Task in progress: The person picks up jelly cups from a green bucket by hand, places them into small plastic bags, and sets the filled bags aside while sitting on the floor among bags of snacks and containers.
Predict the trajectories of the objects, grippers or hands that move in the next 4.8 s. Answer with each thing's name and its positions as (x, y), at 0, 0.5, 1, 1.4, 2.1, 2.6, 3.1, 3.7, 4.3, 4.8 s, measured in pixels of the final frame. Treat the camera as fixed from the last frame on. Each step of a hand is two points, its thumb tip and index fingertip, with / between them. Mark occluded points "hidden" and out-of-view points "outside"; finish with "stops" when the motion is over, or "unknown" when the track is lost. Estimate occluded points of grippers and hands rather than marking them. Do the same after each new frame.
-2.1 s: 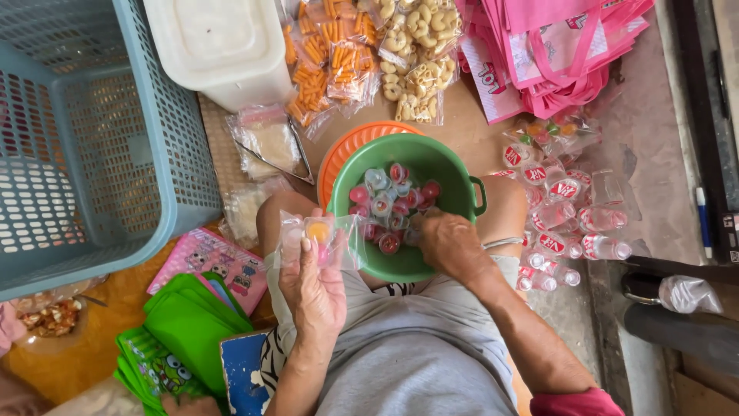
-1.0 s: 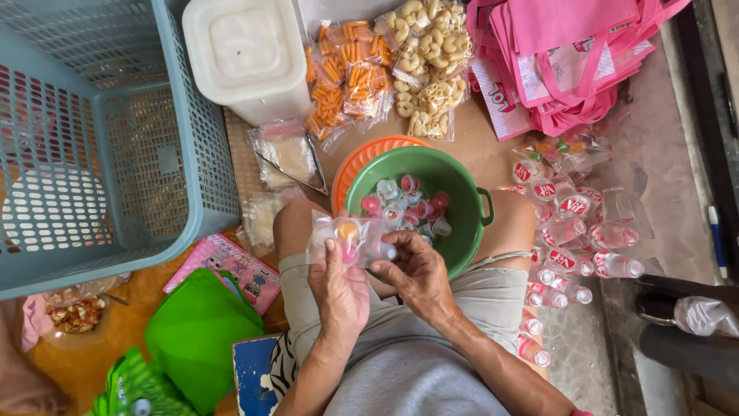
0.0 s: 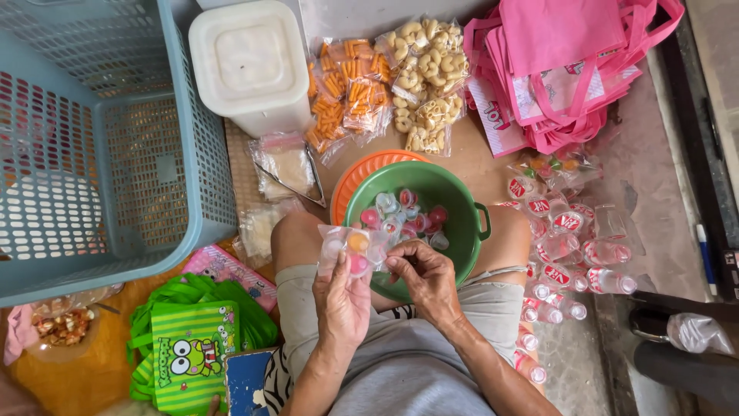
small clear plastic bag with jelly cups: (352, 250) (359, 248) (360, 247) (363, 252) (370, 276) (383, 263) (389, 262) (392, 264) (397, 274) (406, 281)
left hand: (346, 254)/(344, 232) (336, 253)/(345, 241) (361, 250)/(349, 232) (353, 253)/(342, 234) (337, 279)/(351, 247) (378, 253)/(377, 252) (375, 247)/(380, 247) (380, 247)/(382, 247) (407, 269)/(383, 238) (379, 271)/(356, 248)
right hand: (389, 256)/(389, 259) (385, 264)/(388, 270) (391, 260)/(384, 250) (387, 270)/(396, 263) (394, 266)/(397, 266) (410, 249)/(422, 231) (412, 245)/(425, 229) (403, 242)/(417, 228) (411, 262)/(432, 251) (438, 267)/(462, 265)

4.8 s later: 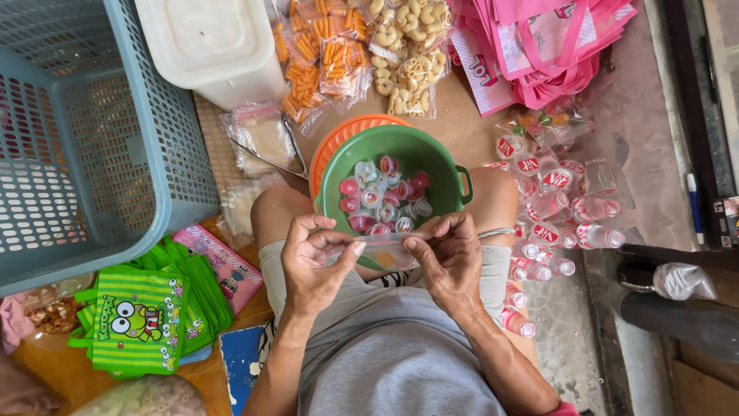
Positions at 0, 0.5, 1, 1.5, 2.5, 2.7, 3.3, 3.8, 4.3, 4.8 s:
small clear plastic bag with jelly cups: (383, 253) (422, 250) (438, 256) hidden hidden (511, 192) hidden hidden hidden hidden
left hand: (355, 245)/(330, 223) (418, 258)/(416, 230) (424, 234)/(434, 235) (281, 194)/(293, 179) (319, 211)/(331, 206) (313, 212)/(324, 205) (244, 204)/(239, 200) (256, 205)/(248, 187) (235, 202)/(243, 188) (258, 198)/(244, 177)
right hand: (416, 237)/(441, 234) (446, 240)/(470, 237) (484, 235)/(481, 223) (513, 193)/(515, 181) (447, 223)/(453, 210) (521, 199)/(521, 184) (501, 192)/(512, 191) (499, 195)/(507, 197) stops

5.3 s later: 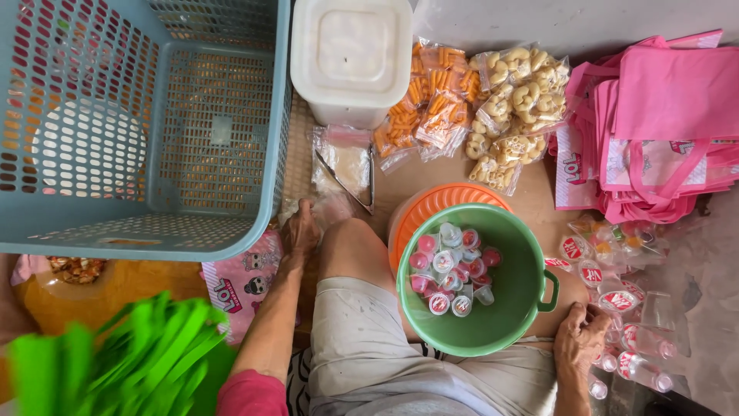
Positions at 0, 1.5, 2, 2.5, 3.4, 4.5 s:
small clear plastic zip bag: hidden (394, 322) (495, 360) (439, 330) (426, 298) (449, 314)
whitish jelly cup: hidden hidden hidden hidden (504, 306) (470, 325)
left hand: (312, 215)/(311, 206) (370, 316)/(381, 300) (511, 396)/(469, 300) (464, 343)/(461, 340) (447, 304)/(440, 292) (459, 334)/(460, 319)
right hand: (581, 307)/(588, 309) (568, 347)/(592, 321) (506, 377)/(512, 361) (532, 322)/(523, 323) (494, 314)/(517, 313) (490, 327)/(489, 324)

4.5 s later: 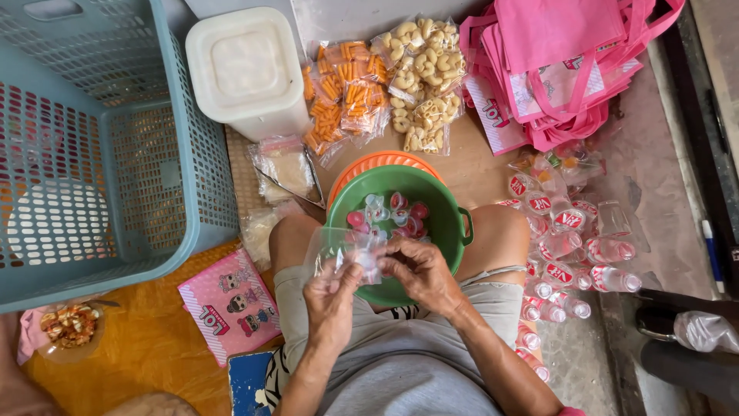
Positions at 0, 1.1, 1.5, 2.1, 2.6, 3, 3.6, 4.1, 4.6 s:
whitish jelly cup: (365, 261) (353, 262) (342, 253) (338, 246) hidden hidden hidden hidden hidden
pink jelly cup: hidden hidden hidden hidden (377, 257) (379, 270) (374, 271) (366, 272) (353, 278)
left hand: (357, 271)/(356, 259) (359, 272)/(349, 240) (348, 261)/(335, 234) (344, 253)/(331, 229) (361, 256)/(344, 231) (370, 260)/(356, 232) (366, 262)/(355, 234) (358, 262)/(346, 236) (372, 277)/(361, 241)
right hand: (384, 258)/(380, 256) (379, 266)/(369, 268) (383, 257)/(383, 247) (402, 268)/(394, 264) (391, 255)/(379, 252) (375, 286)/(373, 265) (369, 281)/(365, 264) (373, 278)/(376, 273) (367, 284)/(351, 265)

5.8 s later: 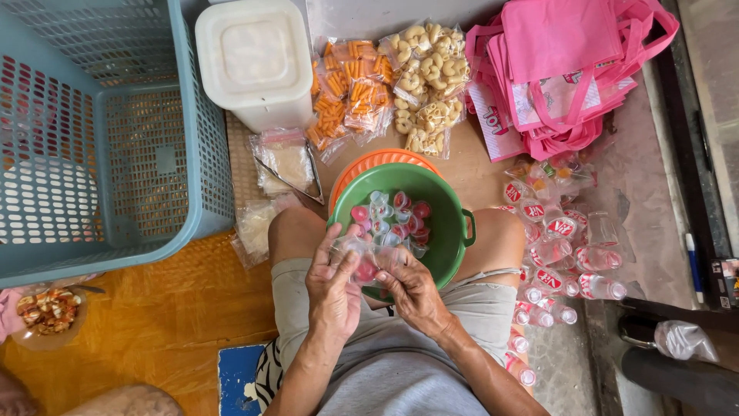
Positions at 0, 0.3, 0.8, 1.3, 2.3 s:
small clear plastic zip bag: (366, 259) (368, 261) (364, 257) (357, 259) (343, 253)
pink jelly cup: (365, 270) (361, 273) (360, 267) (349, 269) (325, 271)
left hand: (356, 253)/(340, 227) (355, 252)/(353, 228) (349, 252)/(343, 224) (354, 255)/(345, 228) (306, 255)/(312, 231)
right hand: (378, 272)/(367, 278) (378, 275)/(364, 276) (369, 276)/(368, 270) (368, 279)/(348, 271) (415, 205)/(400, 200)

